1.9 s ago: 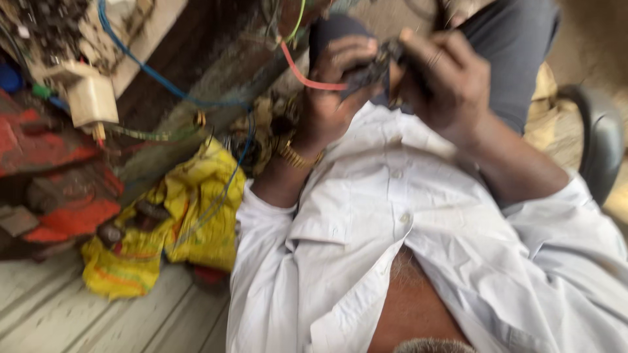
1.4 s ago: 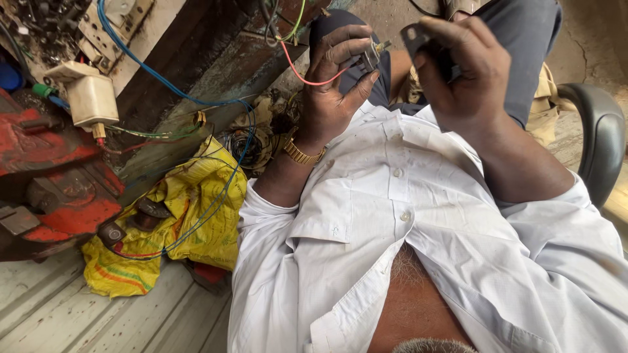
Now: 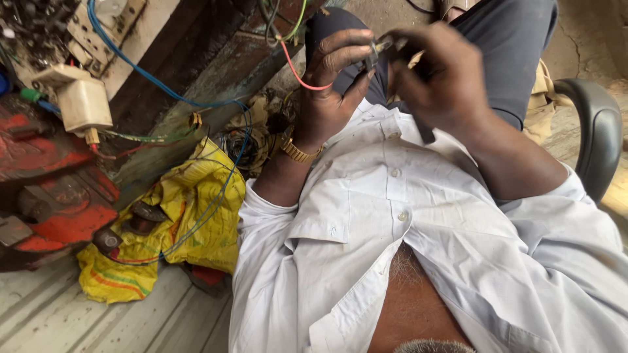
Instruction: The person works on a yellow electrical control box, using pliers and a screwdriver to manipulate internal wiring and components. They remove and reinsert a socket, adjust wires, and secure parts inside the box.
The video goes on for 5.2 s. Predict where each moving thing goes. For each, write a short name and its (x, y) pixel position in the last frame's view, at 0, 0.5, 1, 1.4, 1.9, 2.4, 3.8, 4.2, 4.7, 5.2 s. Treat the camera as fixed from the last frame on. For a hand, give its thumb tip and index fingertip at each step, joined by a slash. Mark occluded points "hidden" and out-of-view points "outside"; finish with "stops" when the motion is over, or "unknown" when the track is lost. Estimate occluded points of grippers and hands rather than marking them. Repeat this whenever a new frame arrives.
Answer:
rotary switch with red wire: (371, 53) (365, 56) (370, 58) (370, 60) (371, 57) (371, 58) (355, 64) (357, 70) (370, 72) (372, 87)
flat dark hacksaw blade: (410, 93) (455, 49) (441, 28) (438, 28) (436, 28) (435, 29) (422, 47) (434, 64) (435, 64) (450, 63)
left hand: (372, 73)/(366, 52) (369, 73)/(360, 50) (372, 74)/(366, 52) (374, 75)/(367, 55) (373, 75)/(368, 56) (374, 78)/(365, 53) (343, 68)/(355, 43) (358, 90)/(358, 46) (383, 100)/(366, 54) (376, 115)/(376, 65)
right hand: (405, 59)/(406, 34) (498, 11)/outside outside outside outside (489, 4)/outside (416, 44)/(424, 28) (428, 42)/(440, 23) (429, 39)/(441, 24) (445, 31)/(454, 12)

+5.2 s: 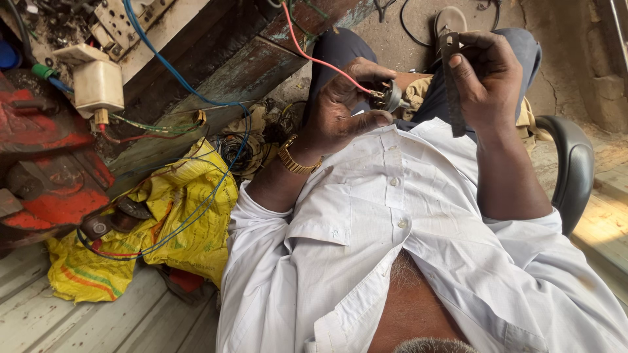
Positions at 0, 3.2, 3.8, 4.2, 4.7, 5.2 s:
rotary switch with red wire: (388, 96) outside outside outside outside outside
left hand: (389, 122)/(393, 77) (350, 8)/outside outside outside outside outside
right hand: (451, 56)/(460, 41) outside (448, 56)/(450, 61) (422, 76)/(425, 75) (433, 75)/(435, 77) (426, 70)/(429, 69)

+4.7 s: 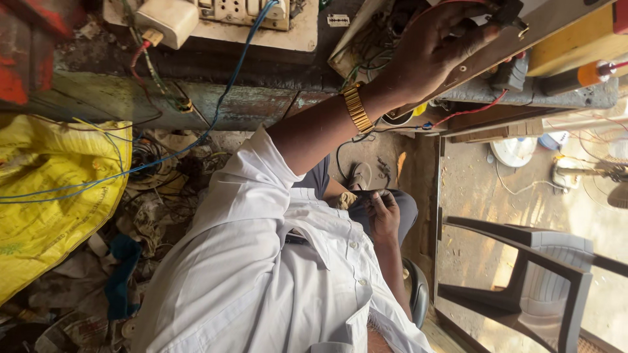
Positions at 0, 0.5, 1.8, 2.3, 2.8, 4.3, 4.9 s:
rotary switch with red wire: (504, 12) (505, 16) (505, 29) hidden hidden (473, 48) (481, 47)
left hand: (488, 36)/(497, 8) (483, 38)/(499, 17) (488, 48)/(492, 33) (499, 66)/(498, 48) (500, 82)/(503, 37) (482, 71)/(482, 30) (483, 75)/(483, 34)
right hand: (375, 188)/(376, 190) (371, 183)/(372, 184) (365, 179)/(368, 180) (370, 181)/(372, 183) (370, 180)/(372, 181) (486, 127)/(504, 110) (501, 59)/(529, 39)

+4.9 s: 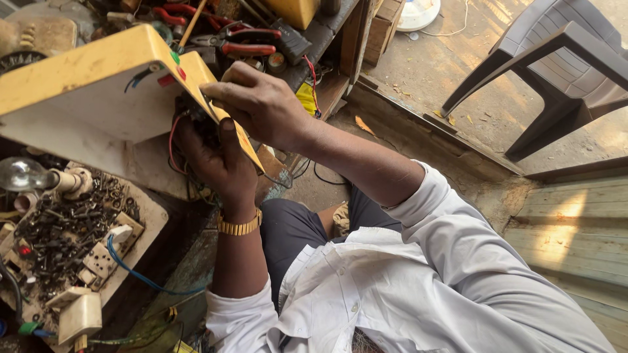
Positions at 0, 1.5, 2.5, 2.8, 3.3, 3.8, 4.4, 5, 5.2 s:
rotary switch with red wire: (201, 116) (193, 100) (189, 124) (184, 139) (184, 139) (187, 132) stops
small metal nut: hidden hidden (336, 167) (340, 167) (307, 157) (256, 143) (230, 117) (211, 115) (208, 113)
left hand: (227, 123)/(193, 107) (219, 106)/(178, 90) (208, 118)/(177, 103) (205, 128)/(173, 114) (207, 128)/(173, 112) (211, 127)/(173, 102) stops
right hand: (218, 104)/(203, 86) (273, 126)/(274, 117) (346, 172)/(348, 162) (348, 173)/(347, 156) (317, 164)/(312, 149) (263, 148)/(253, 138) (242, 125)/(230, 111) (222, 125)/(215, 112) (220, 121)/(212, 110)

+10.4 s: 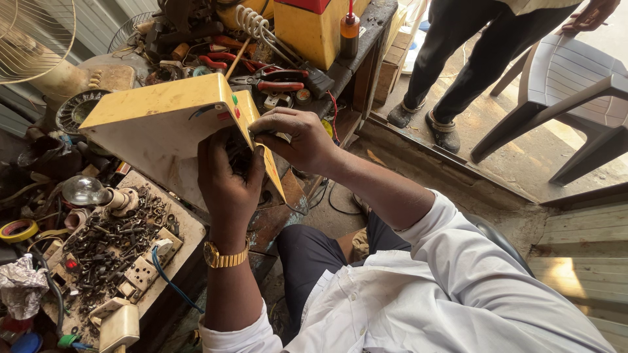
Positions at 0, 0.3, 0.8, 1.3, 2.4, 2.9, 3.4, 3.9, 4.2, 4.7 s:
right hand: (259, 141)/(253, 128) (260, 139)/(252, 124) (259, 140)/(252, 123) (255, 142)/(252, 125) (254, 136)/(260, 135) (252, 131)/(253, 123) (255, 139)/(253, 128) (251, 134)/(259, 130) (254, 135)/(255, 127) (259, 140)/(252, 113)

